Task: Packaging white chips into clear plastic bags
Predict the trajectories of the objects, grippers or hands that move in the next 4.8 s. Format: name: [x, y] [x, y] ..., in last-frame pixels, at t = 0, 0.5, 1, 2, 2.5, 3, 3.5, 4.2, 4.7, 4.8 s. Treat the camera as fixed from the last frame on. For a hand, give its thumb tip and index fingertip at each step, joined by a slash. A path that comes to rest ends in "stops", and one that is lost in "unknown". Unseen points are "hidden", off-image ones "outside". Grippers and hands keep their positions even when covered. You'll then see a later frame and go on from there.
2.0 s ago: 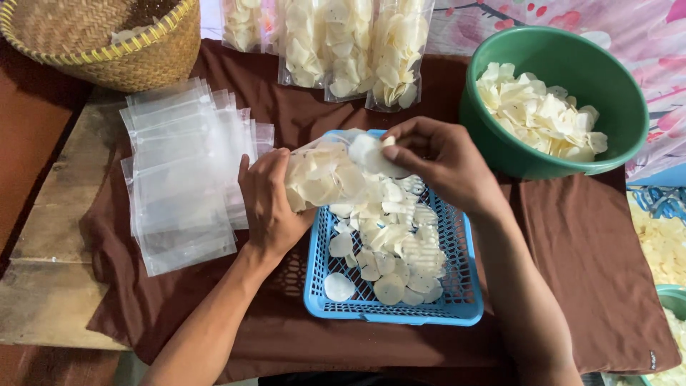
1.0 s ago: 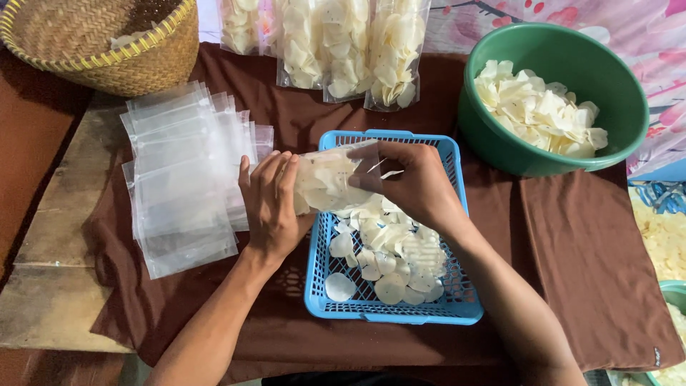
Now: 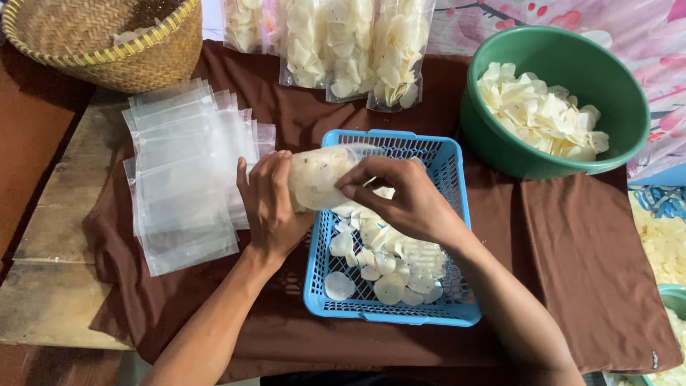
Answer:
clear plastic bag of white chips: [322, 177] [323, 177] [308, 164] [318, 171] [329, 172] [331, 175] stops
small bunch of white chips: hidden hidden hidden [406, 136] [383, 157] [379, 153] hidden hidden hidden hidden
left hand: [322, 183]/[293, 152] [325, 187]/[293, 149] [334, 188]/[276, 147] [332, 187]/[288, 156] [333, 187]/[293, 158] [336, 188]/[296, 161] [328, 185]/[300, 159] [332, 189]/[313, 155] stops
right hand: [347, 191]/[342, 188] [346, 195]/[344, 189] [399, 172]/[400, 166] [402, 140]/[403, 131] [366, 152]/[370, 154] [366, 149]/[370, 150] [355, 168]/[363, 178] [374, 170]/[370, 155] [360, 169]/[349, 172] [361, 170]/[365, 151]

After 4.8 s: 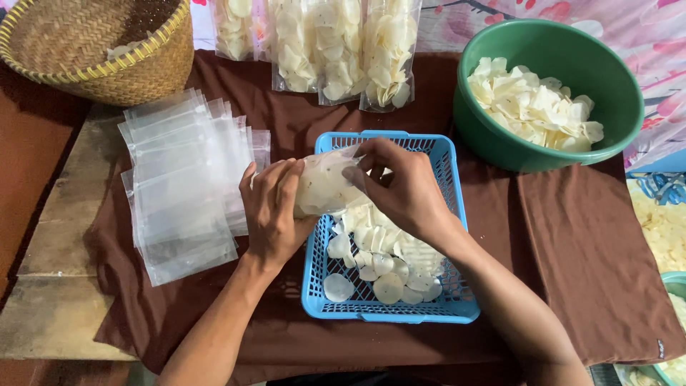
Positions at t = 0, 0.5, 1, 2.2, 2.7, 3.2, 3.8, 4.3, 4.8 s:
small bunch of white chips: hidden hidden hidden [407, 181] [390, 184] [398, 142] [357, 168] hidden hidden
right hand: [352, 173]/[355, 154] [346, 178]/[341, 175] [360, 177]/[336, 167] [409, 193]/[404, 175] [383, 202]/[385, 184] [416, 144]/[413, 129] [363, 160]/[363, 150] [356, 172]/[341, 163] [353, 175]/[343, 168]

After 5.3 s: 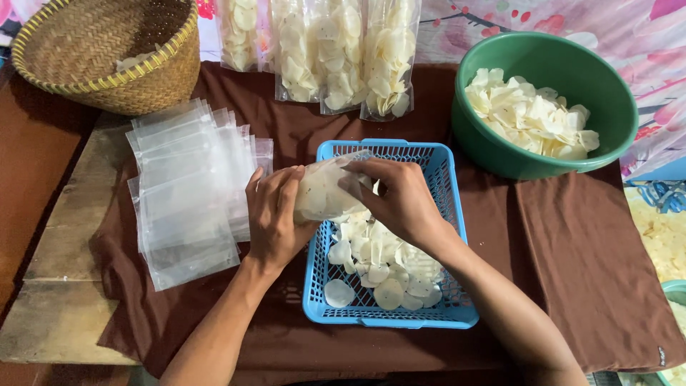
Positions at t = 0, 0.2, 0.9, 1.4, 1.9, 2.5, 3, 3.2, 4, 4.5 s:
clear plastic bag of white chips: [327, 189] [327, 189] [328, 191] [329, 190] [329, 191] [330, 192] [305, 177] [315, 185] stops
left hand: [328, 203]/[302, 169] [329, 203]/[303, 168] [328, 203]/[309, 169] [330, 205]/[306, 168] [332, 206]/[308, 170] [332, 207]/[310, 169] [320, 198]/[272, 165] [327, 202]/[285, 169] stops
right hand: [347, 181]/[343, 170] [344, 190]/[342, 169] [342, 188]/[343, 189] [362, 180]/[353, 163] [352, 182]/[357, 177] [348, 183]/[349, 188] [395, 169]/[392, 164] [386, 209]/[376, 185] [419, 238]/[415, 215] [412, 239]/[409, 215]

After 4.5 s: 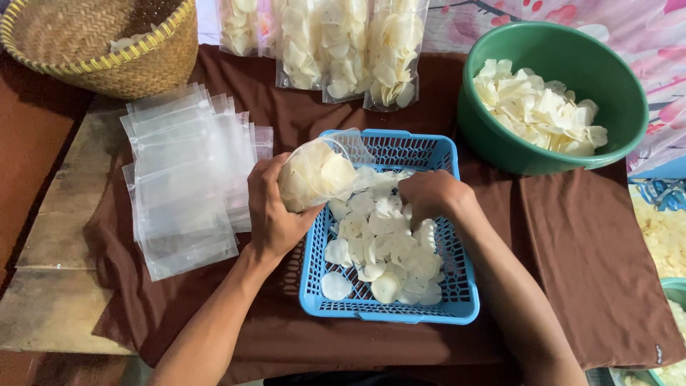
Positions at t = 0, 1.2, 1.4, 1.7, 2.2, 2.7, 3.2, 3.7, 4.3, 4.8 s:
clear plastic bag of white chips: [316, 173] [318, 173] [321, 175] [330, 181] [327, 183] [328, 186] [331, 183] [332, 186] [327, 188] [321, 178]
small bunch of white chips: hidden [388, 159] [400, 135] [355, 172] hidden hidden hidden hidden hidden hidden
left hand: [328, 190]/[289, 156] [328, 192]/[290, 158] [329, 191]/[292, 157] [333, 194]/[299, 162] [329, 194]/[301, 162] [331, 196]/[302, 162] [335, 197]/[304, 162] [335, 196]/[304, 162] [333, 201]/[304, 167] [329, 194]/[294, 159]
right hand: [415, 231]/[412, 207] [400, 158]/[394, 150] [410, 138]/[409, 116] [372, 160]/[367, 149] [366, 160]/[352, 165] [365, 171]/[353, 172] [376, 159]/[376, 151] [374, 155]/[374, 165] [379, 182]/[359, 182] [364, 173]/[366, 162]

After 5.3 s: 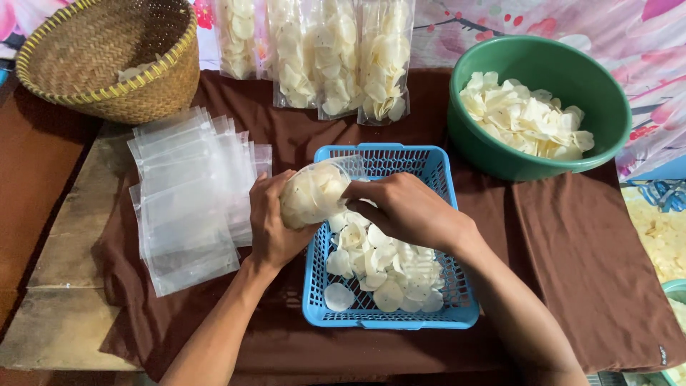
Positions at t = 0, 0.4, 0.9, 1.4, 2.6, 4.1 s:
clear plastic bag of white chips: [315, 193] [318, 194] [316, 192] [272, 112] [300, 78] [293, 77]
left hand: [327, 211]/[291, 174] [327, 213]/[294, 177] [326, 209]/[293, 172] [294, 117]/[248, 101] [324, 92]/[282, 76] [286, 178]/[281, 100]
right hand: [358, 203]/[346, 200] [339, 226]/[334, 180] [334, 217]/[319, 175] [386, 150]/[382, 122] [420, 136]/[418, 111] [336, 176]/[328, 157]

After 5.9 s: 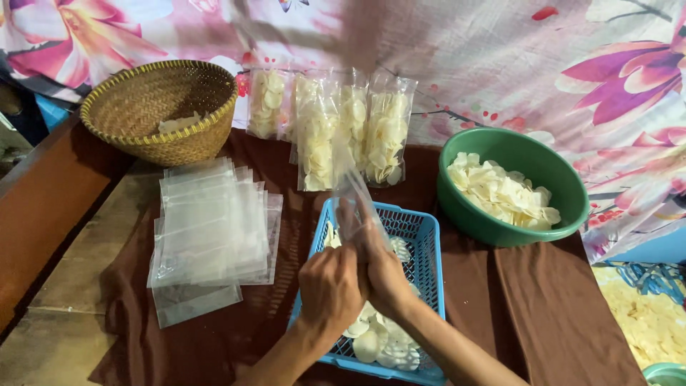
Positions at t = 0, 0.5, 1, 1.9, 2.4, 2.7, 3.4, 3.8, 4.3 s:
empty clear plastic bag: [355, 204] [381, 245] [323, 210] [334, 200] [327, 206] [302, 210] [321, 205] [336, 202] [314, 250]
left hand: [359, 255]/[356, 256] [415, 319]/[398, 320] [316, 213]/[319, 193] [324, 233]/[309, 185] [330, 226]/[296, 177] [312, 227]/[285, 189] [326, 233]/[299, 188] [341, 232]/[310, 187] [336, 269]/[291, 224]
right hand: [363, 224]/[353, 196] [362, 212]/[337, 186] [356, 247]/[328, 224] [365, 204]/[376, 210] [365, 210]/[361, 196] [377, 331]/[351, 248] [433, 218]/[435, 192] [446, 223]/[467, 192] [461, 251]/[461, 237]

